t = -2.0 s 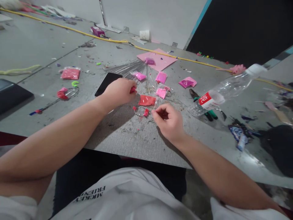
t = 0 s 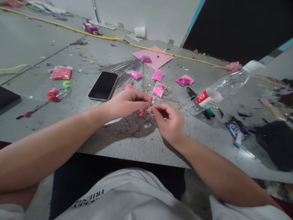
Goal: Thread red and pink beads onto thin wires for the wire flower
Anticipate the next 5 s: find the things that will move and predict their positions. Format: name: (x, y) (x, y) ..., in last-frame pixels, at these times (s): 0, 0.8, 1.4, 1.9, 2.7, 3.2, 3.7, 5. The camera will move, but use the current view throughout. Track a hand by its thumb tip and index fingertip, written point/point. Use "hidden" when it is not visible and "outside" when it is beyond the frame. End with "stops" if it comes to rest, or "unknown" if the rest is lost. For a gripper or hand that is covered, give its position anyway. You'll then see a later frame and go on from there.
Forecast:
left hand: (150, 106)/(152, 110) (150, 104)/(150, 107) (149, 108)/(147, 113) (136, 96)/(129, 85) (152, 117)/(149, 119) (151, 113)/(149, 118) (151, 113)/(149, 116) (148, 113)/(149, 116)
right hand: (153, 110)/(152, 110) (153, 111)/(151, 111) (150, 114)/(152, 116) (148, 116)/(150, 118) (152, 115)/(149, 112) (151, 117)/(146, 109) (151, 116)/(148, 111) (149, 114)/(152, 112)

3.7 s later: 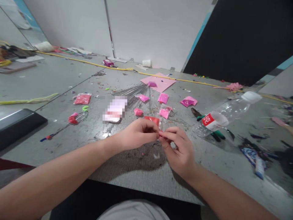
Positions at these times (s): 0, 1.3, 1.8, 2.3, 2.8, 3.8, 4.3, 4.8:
thin wire with small red-pink bud: hidden hidden hidden hidden (158, 137) (169, 147) stops
left hand: (162, 137)/(159, 140) (159, 138)/(160, 140) (149, 155)/(151, 155) (142, 153)/(140, 156) (157, 139)/(159, 140) (170, 150)/(173, 149) (171, 153)/(170, 152) (167, 152)/(170, 150)
right hand: (162, 140)/(158, 135) (160, 138)/(162, 135) (165, 135)/(167, 142) (162, 138)/(164, 144) (176, 133)/(165, 144) (168, 154)/(160, 159) (167, 152)/(160, 160) (168, 150)/(162, 161)

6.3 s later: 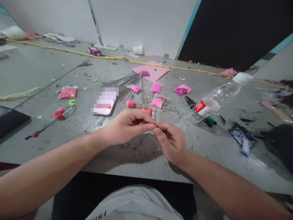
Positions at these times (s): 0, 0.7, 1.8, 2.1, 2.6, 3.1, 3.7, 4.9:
pink clay lump: (131, 103) (131, 103) (131, 103) (129, 104) (133, 99) (112, 103) (114, 99) (139, 109)
left hand: (155, 128)/(155, 130) (153, 128)/(153, 127) (125, 87)/(125, 89) (128, 87)/(128, 89) (108, 81)/(107, 81) (104, 79)/(102, 80) (103, 80)/(102, 81) (138, 97)/(136, 100)
right hand: (155, 132)/(157, 139) (153, 130)/(155, 137) (136, 104)/(135, 104) (135, 104)/(133, 105) (135, 100)/(134, 101) (115, 101)/(117, 102) (116, 97)/(114, 99) (145, 102)/(147, 104)

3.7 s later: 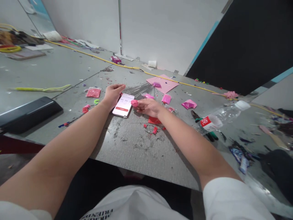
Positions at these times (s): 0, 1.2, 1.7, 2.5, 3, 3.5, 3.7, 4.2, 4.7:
pink clay lump: (135, 103) (155, 115) (156, 115) stops
left hand: (126, 86)/(124, 87) (157, 106)/(153, 107) (163, 114)/(163, 117) (166, 125)/(165, 124) (165, 135)/(164, 137) (166, 130)/(166, 133) (166, 130)/(166, 132) (158, 143)/(158, 147) (161, 134)/(159, 137)
right hand: (136, 102)/(134, 104) (160, 110)/(161, 112) (171, 122)/(169, 122) (172, 128)/(170, 129) (169, 129)/(168, 129) (166, 132)/(163, 131) (165, 132)/(163, 130) (172, 128)/(169, 128) (172, 129)/(171, 129)

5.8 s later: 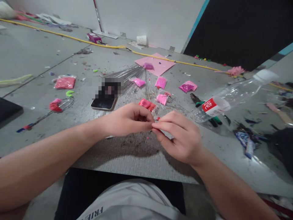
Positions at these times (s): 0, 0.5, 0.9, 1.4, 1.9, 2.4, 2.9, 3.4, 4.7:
thin wire with small red-pink bud: hidden hidden hidden hidden hidden hidden hidden (162, 129) (163, 137)
left hand: (155, 128)/(152, 132) (156, 126)/(152, 131) (155, 127)/(151, 131) (154, 124)/(149, 130) (153, 126)/(152, 129) (143, 139)/(146, 140) (146, 137)/(144, 143) (159, 130)/(166, 131) (164, 142)/(168, 140)
right hand: (156, 132)/(152, 129) (158, 130)/(151, 128) (155, 129)/(152, 125) (154, 128)/(152, 122) (163, 120)/(160, 127) (171, 112)/(169, 123) (170, 113)/(169, 126) (194, 111)/(172, 128) (164, 142)/(159, 155)

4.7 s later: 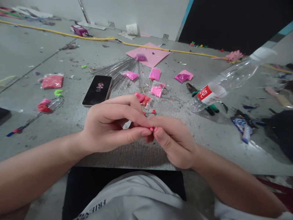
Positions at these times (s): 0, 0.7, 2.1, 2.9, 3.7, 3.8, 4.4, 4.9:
thin wire with small red-pink bud: (152, 129) (153, 131) (154, 131) (154, 133) (152, 138) (152, 138) (151, 139) (149, 135)
left hand: (153, 134)/(156, 132) (152, 134)/(156, 134) (152, 136)/(156, 133) (153, 139)/(156, 135) (156, 145)/(157, 145) (155, 145)/(156, 145) (155, 146)/(166, 146) (153, 142)/(159, 141)
right hand: (153, 135)/(151, 148) (152, 135)/(152, 149) (152, 136)/(157, 150) (150, 140)/(153, 150) (149, 147)/(158, 154) (149, 145)/(157, 153) (147, 146)/(152, 153) (159, 133)/(154, 144)

